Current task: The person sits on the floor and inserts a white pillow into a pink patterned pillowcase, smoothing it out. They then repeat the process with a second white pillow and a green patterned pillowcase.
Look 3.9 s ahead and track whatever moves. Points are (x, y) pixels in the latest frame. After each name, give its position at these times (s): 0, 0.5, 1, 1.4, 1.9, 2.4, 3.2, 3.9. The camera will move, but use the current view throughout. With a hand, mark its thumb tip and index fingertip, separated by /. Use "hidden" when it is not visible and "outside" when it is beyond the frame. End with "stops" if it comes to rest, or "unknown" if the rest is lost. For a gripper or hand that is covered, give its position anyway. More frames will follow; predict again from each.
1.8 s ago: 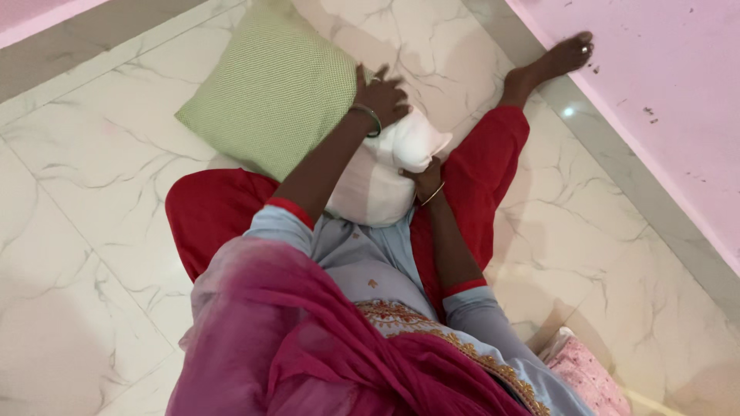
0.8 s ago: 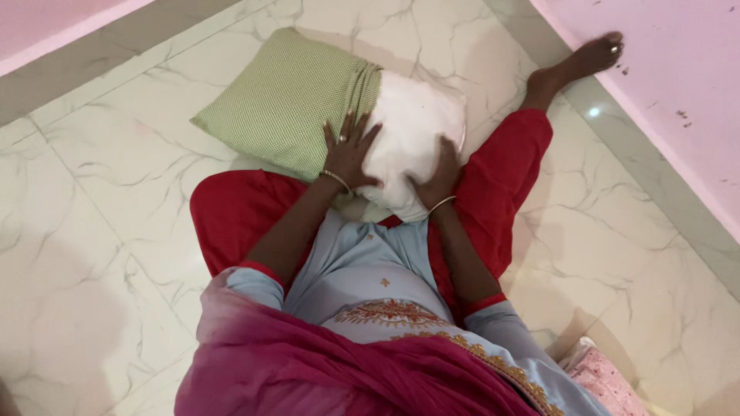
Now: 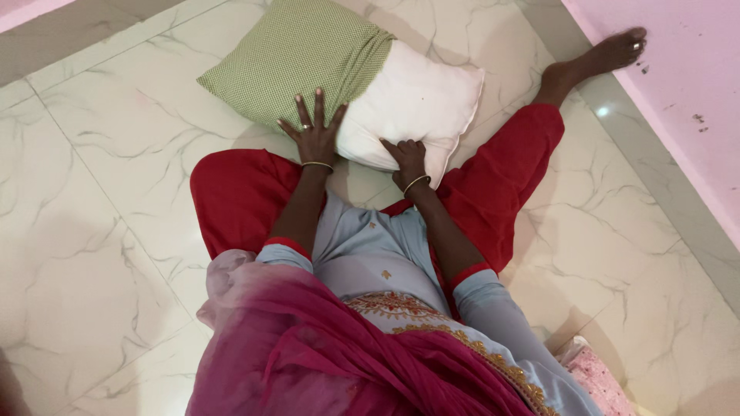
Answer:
white pillow: (393, 106) (381, 110) (377, 113) (375, 109) (397, 110) (389, 97) (377, 55) (352, 78)
green checked pillowcase: (298, 64) (299, 50) (308, 58) (298, 63) (301, 66) (286, 63) (275, 70) (280, 78)
left hand: (321, 128)/(342, 100) (281, 119)/(300, 83) (312, 149)/(308, 102) (317, 163)/(309, 121) (399, 85)/(395, 68) (351, 48)/(340, 45) (332, 132)/(308, 81) (286, 137)/(277, 94)
right hand: (400, 169)/(383, 139) (425, 174)/(404, 150) (413, 173)/(416, 146) (400, 61)/(426, 36) (388, 120)/(414, 99) (387, 155)/(392, 142) (378, 157)/(357, 111) (378, 147)/(373, 119)

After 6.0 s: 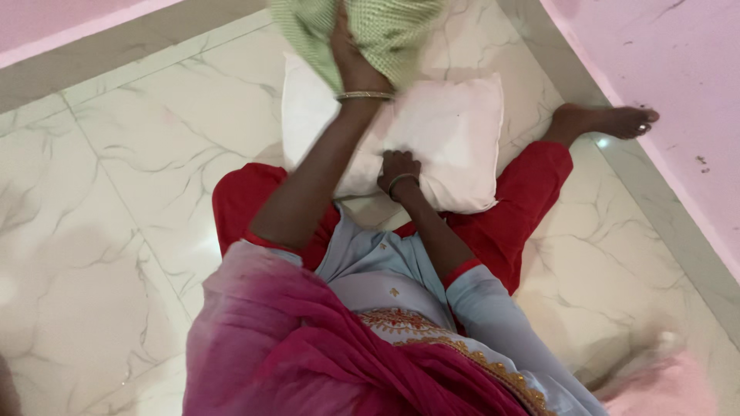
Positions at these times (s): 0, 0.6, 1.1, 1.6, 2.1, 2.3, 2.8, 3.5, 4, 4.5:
white pillow: (399, 129) (383, 101) stops
green checked pillowcase: (370, 29) (409, 111) (431, 111) (387, 126) (382, 129) (402, 137) (432, 178) (447, 100) (405, 132) (364, 120)
left hand: (342, 16)/outside (356, 138)/(326, 121) (387, 146)/(364, 129) (279, 143)/(265, 132) (277, 140)/(268, 139) (267, 137)/(262, 130) (243, 61)/(234, 59) (262, 126)/(248, 123) (283, 166)/(284, 134) (290, 165)/(286, 140)
right hand: (383, 177)/(389, 159) (447, 169)/(456, 157) (554, 192)/(545, 178) (485, 182)/(516, 172) (514, 188)/(507, 187) (570, 209)/(561, 204) (690, 168)/(686, 164) (649, 195)/(640, 195) (538, 179)/(535, 170) (316, 178)/(306, 155)

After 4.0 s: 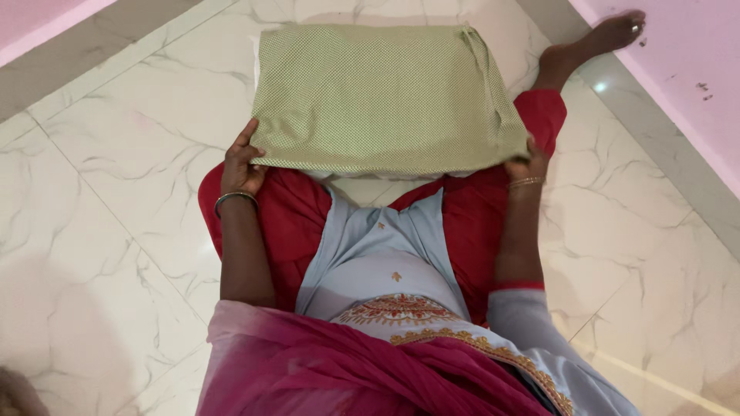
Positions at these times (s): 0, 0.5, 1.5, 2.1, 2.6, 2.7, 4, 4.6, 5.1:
green checked pillowcase: (384, 102) (337, 95) (354, 109) (346, 112) (346, 105) (347, 106) (348, 117) (350, 133) (349, 138)
left hand: (262, 155)/(258, 121) (270, 152)/(262, 127) (300, 158)/(292, 150) (312, 172)/(291, 134) (285, 50)/(277, 34) (288, 38)/(281, 22) (308, 158)/(271, 113) (303, 196)/(297, 169) (304, 237)/(302, 192)
right hand: (529, 133)/(525, 124) (296, 163)/(281, 141) (436, 180)/(431, 176) (422, 180)/(423, 177) (421, 121)/(427, 118) (421, 96)/(428, 88) (396, 170)/(417, 127) (406, 222)/(403, 189) (399, 230)/(396, 217)

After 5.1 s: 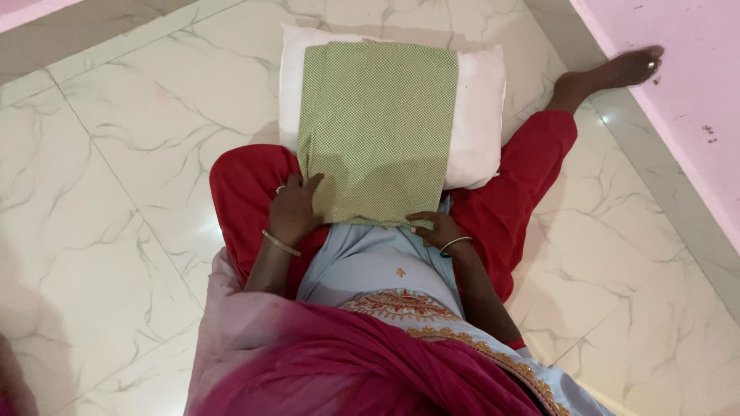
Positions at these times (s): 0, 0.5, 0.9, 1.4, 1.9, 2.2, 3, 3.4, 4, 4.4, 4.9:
white pillow: (474, 118) (474, 118) (474, 118) (474, 118) (474, 118) (474, 118) (474, 118) (474, 118) (474, 118) (402, 92) (407, 87)
green checked pillowcase: (376, 132) (379, 136) (376, 138) (377, 134) (373, 132) (376, 132) (373, 131) (375, 121) (381, 98) (377, 98) (386, 80)
left hand: (319, 224)/(323, 180) (262, 360)/(340, 315) (181, 93)/(209, 40) (304, 112)/(301, 105) (300, 109)/(299, 105) (306, 113)/(304, 108) (317, 103)/(297, 93) (327, 64)/(322, 28) (338, 75)/(306, 43) (357, 142)/(319, 97) (361, 158)/(349, 92)
right hand: (411, 230)/(408, 216) (403, 234)/(403, 215) outside/(239, 391) outside outside (471, 350)/(442, 354) (458, 268)/(429, 253) (446, 84)/(449, 60) (457, 86)/(472, 64) (415, 142)/(430, 117) (411, 120)/(426, 94)

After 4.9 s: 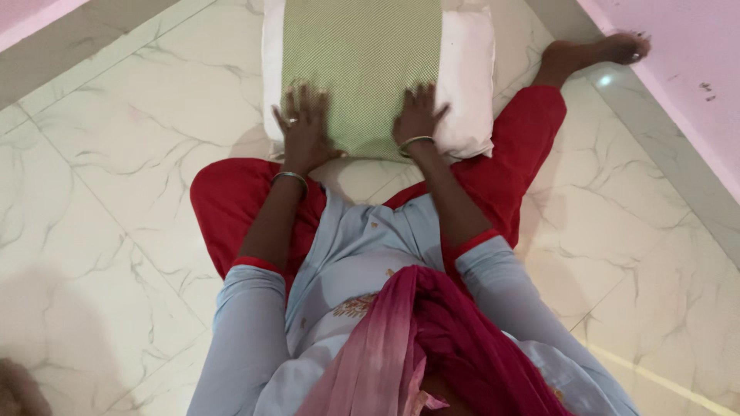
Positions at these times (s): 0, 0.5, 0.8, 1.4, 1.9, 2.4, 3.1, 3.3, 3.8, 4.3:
white pillow: (377, 79) (381, 71) (380, 64) (391, 106) (402, 121) (386, 115) (387, 125) (372, 113) (353, 82) (355, 77)
green checked pillowcase: (361, 72) (363, 73) (362, 67) (361, 33) (365, 40) (360, 37) (368, 45) (378, 36) (387, 65) (386, 68)
left hand: (343, 156)/(321, 89) (350, 150)/(336, 76) (343, 148)/(336, 71) (380, 131)/(342, 92) (387, 172)/(365, 114) (325, 114)/(290, 126) (350, 130)/(315, 101) (312, 85)/(281, 61) (361, 98)/(337, 68) (358, 96)/(339, 64)
right hand: (390, 110)/(403, 82) (371, 121)/(392, 87) (461, 103)/(488, 90) (382, 182)/(381, 182) (376, 119)/(384, 82) (459, 58)/(458, 71) (451, 104)/(456, 109) (407, 147)/(422, 141) (349, 139)/(349, 109) (450, 69)/(476, 50)

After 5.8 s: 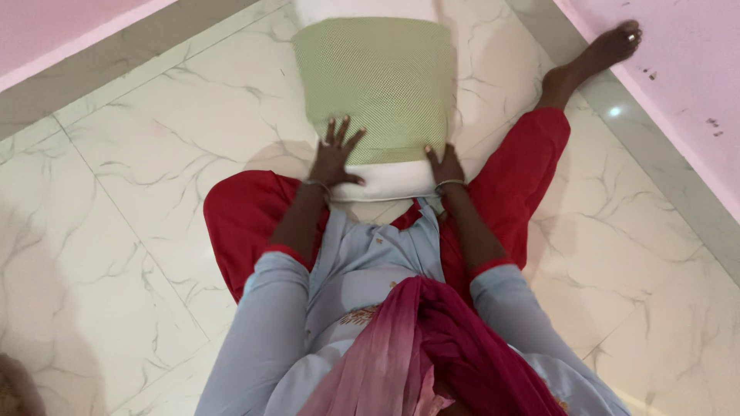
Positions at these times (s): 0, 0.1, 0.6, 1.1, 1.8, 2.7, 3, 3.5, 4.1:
white pillow: (376, 98) (388, 100) (381, 102) (378, 91) (379, 94) (390, 145) (390, 154) stops
green checked pillowcase: (376, 87) (385, 85) (379, 94) (369, 91) (367, 86) (402, 80) (399, 92) (396, 97) (404, 92)
left hand: (363, 186)/(363, 130) (343, 172)/(350, 124) (386, 173)/(370, 125) (355, 181)/(349, 122) (314, 124)/(321, 89) (355, 177)/(350, 130) (360, 180)/(342, 140) (359, 182)/(340, 145) (373, 182)/(351, 140)
right hand: (424, 148)/(442, 143) (414, 163)/(432, 162) (363, 215)/(361, 210) (364, 151)/(371, 114) (425, 167)/(452, 158) (401, 184)/(431, 157) (410, 181)/(435, 158) (421, 177)/(436, 160) (416, 177)/(441, 152)

